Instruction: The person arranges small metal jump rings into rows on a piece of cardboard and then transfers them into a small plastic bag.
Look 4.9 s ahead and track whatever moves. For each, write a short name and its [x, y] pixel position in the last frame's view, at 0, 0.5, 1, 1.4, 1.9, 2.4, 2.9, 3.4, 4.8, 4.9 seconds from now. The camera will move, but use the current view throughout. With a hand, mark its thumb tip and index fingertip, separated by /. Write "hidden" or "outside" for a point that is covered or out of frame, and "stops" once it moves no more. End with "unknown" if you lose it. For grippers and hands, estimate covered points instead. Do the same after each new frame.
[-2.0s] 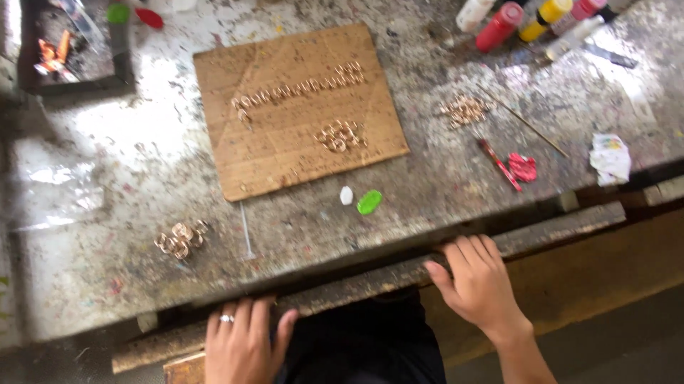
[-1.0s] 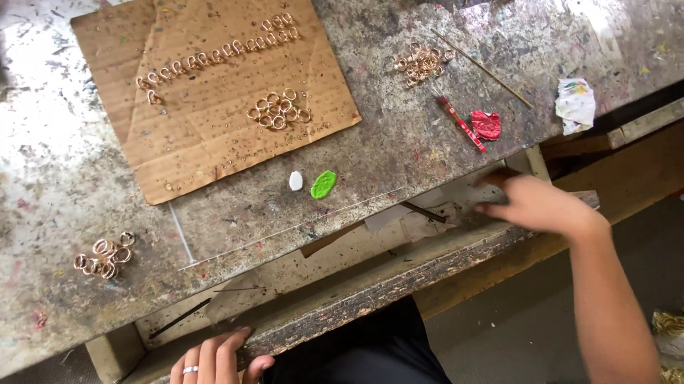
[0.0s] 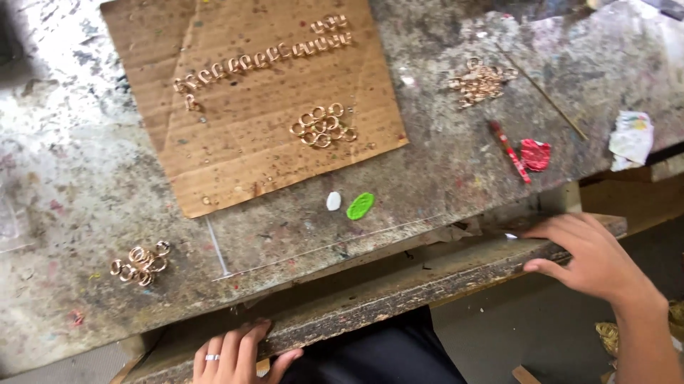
wooden workbench drawer: [379, 303] [394, 311] [403, 288] [397, 280] [398, 269] stops
small clear bag of rings: [515, 236] [564, 242] [572, 225] [558, 229] [340, 260] [286, 281] [296, 310] [298, 317] [307, 343] [312, 345]
left hand: [302, 343]/[263, 325] [178, 371]/[195, 345] [168, 372]/[197, 337] [175, 352]/[200, 334] [338, 320]/[304, 259] [288, 282]/[282, 281] [290, 300]/[292, 287] [278, 303]/[277, 299] [291, 325]/[292, 314] [290, 327]/[293, 316]
right hand: [525, 268]/[526, 240] [586, 252]/[582, 247] [601, 235]/[609, 219] [603, 232]/[596, 234] [351, 227]/[342, 207] [323, 299]/[331, 243] [335, 325]/[322, 283] [346, 338]/[338, 263] [344, 302]/[345, 290] [349, 287]/[355, 281]

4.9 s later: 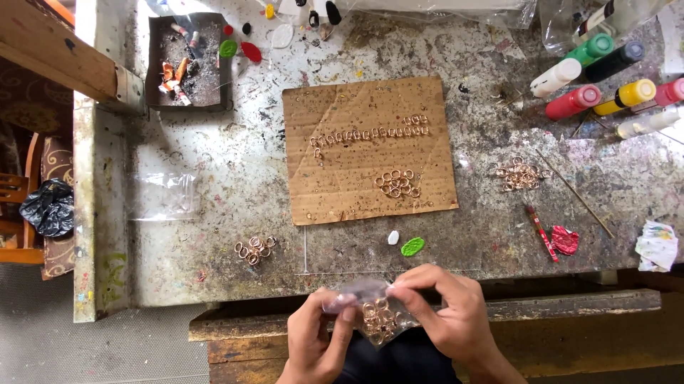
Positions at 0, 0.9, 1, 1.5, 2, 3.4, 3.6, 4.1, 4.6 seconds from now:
small clear bag of rings: [372, 311] [347, 321] [342, 323] [326, 317] [335, 310] [337, 286] [338, 286] [342, 286] [325, 305]
bunch of copper jump rings: [397, 181] [397, 181] [397, 181] [397, 181] [397, 181] [401, 189] [399, 183] [356, 276] hidden
left hand: [349, 311]/[351, 306] [299, 360]/[313, 300] [308, 361]/[316, 309] [332, 317]/[323, 314] [331, 310]/[323, 305] [325, 271]/[318, 271] [327, 271]/[321, 268] [331, 275]/[323, 275] [339, 290]/[325, 287]
right hand: [395, 294]/[399, 293] [391, 325]/[388, 321] [374, 332]/[374, 323] [354, 321]/[346, 312] [342, 326]/[340, 314] [405, 200]/[387, 189] [403, 193]/[390, 183] [374, 292]/[359, 284] [357, 314]/[343, 304]

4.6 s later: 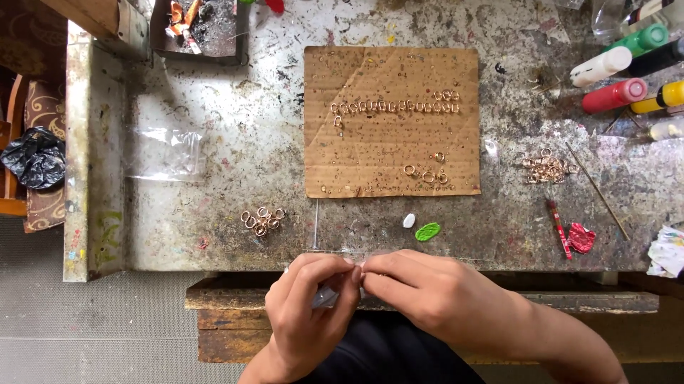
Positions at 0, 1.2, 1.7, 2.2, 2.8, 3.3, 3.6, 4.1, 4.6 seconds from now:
small clear bag of rings: [344, 284] [365, 274] [368, 275] [370, 274] [353, 274] [365, 276] [365, 272] [366, 271] [383, 272]
small bunch of copper jump rings: [436, 174] [436, 177] [437, 184] [423, 251] hidden hidden hidden hidden hidden
round copper jump ring: [409, 171] [409, 171] [409, 171] [409, 171] [409, 171] [413, 171] [398, 220] hidden hidden
left hand: [358, 270]/[345, 265] [352, 263]/[340, 259] [354, 261]/[343, 258] [357, 260]/[346, 257] [354, 262]/[343, 259] [353, 260]/[342, 257] [353, 258]/[345, 253] [358, 260]/[350, 255] [373, 285]/[364, 268]
right hand: [378, 296]/[362, 284] [426, 192]/[425, 151] [437, 193]/[435, 177] [423, 258]/[423, 254] [372, 292]/[360, 278] [413, 185]/[409, 163] [416, 222]/[403, 221] [381, 298]/[376, 286] [394, 292]/[390, 283]

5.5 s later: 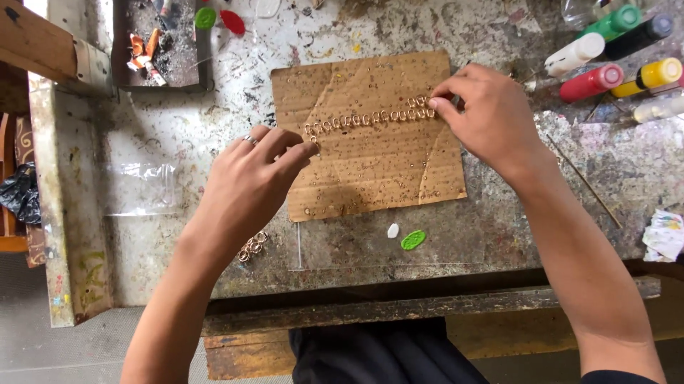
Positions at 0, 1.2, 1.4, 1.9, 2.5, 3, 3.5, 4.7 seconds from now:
small copper link: [314, 141] hidden hidden [374, 264] [374, 271] [378, 278] hidden [371, 282]
small copper link: [430, 102] [420, 191] [407, 197] [380, 261] [380, 266] [382, 273] hidden [375, 281]
left hand: [302, 164]/[314, 146] [303, 148]/[306, 146] [334, 199]/[341, 199] [379, 275]/[370, 267] [381, 279]/[369, 276] [387, 286]/[373, 287] [376, 287]/[369, 288] [380, 291]/[367, 285]
right hand: [432, 105]/[436, 97] [424, 194]/[416, 188] [414, 209]/[405, 199] [384, 269]/[386, 263] [388, 269]/[390, 264] [392, 271]/[389, 275] [378, 285]/[382, 283] [383, 290]/[376, 277]

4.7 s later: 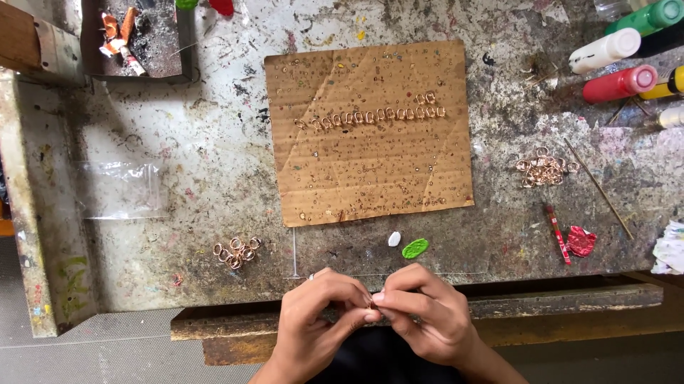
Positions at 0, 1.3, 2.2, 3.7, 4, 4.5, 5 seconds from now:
small copper link: [371, 303] [380, 227] [379, 201] stops
small copper link: [375, 302] [382, 225] [382, 198] stops
small copper link: [315, 124] [315, 124] [314, 122] hidden [380, 276] [368, 279] [374, 282]
small copper link: [440, 112] [440, 112] [439, 112] hidden [386, 278] [373, 279] [379, 281]
left hand: [380, 312]/[366, 305] [309, 270]/[315, 264] [298, 124]/[301, 120] [380, 277]/[373, 275] [385, 279]/[376, 276] [368, 284]/[362, 282] [379, 290]/[372, 280]
right hand: [384, 311]/[377, 297] [397, 231]/[387, 227] [440, 113]/[444, 106] [393, 283]/[390, 272] [392, 276]/[386, 269] [390, 289]/[380, 281] [389, 284]/[387, 271]

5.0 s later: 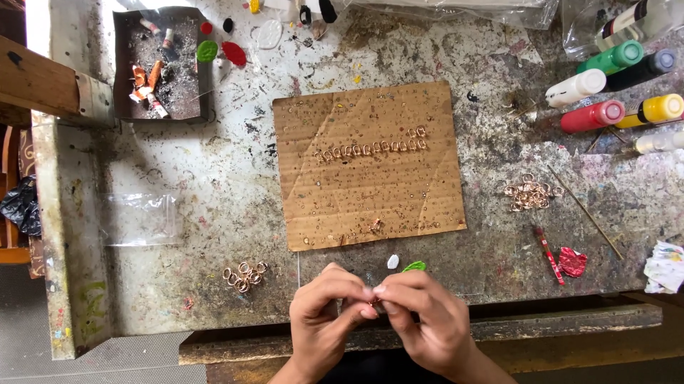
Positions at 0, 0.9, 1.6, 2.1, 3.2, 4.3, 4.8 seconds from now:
small copper link: [372, 302] [372, 327] [381, 221] [386, 219] stops
small copper link: [376, 301] [378, 327] [383, 219] [389, 219] stops
small copper link: [326, 155] [326, 155] [326, 155] [328, 152] hidden [383, 313] [383, 317]
small copper link: [421, 144] [421, 144] [421, 144] [429, 144] [399, 315] [389, 314] [393, 319]
left hand: [377, 309]/[371, 300] [382, 340]/[366, 326] [300, 201]/[301, 185] [321, 160]/[317, 157] [385, 323]/[387, 328] [385, 320]/[378, 313] [385, 320]/[376, 317]
right hand: [387, 304]/[384, 292] [380, 329]/[382, 321] [394, 221]/[381, 211] [429, 148]/[432, 139] [397, 319]/[407, 312] [390, 317]/[395, 318] [396, 319]/[398, 309]

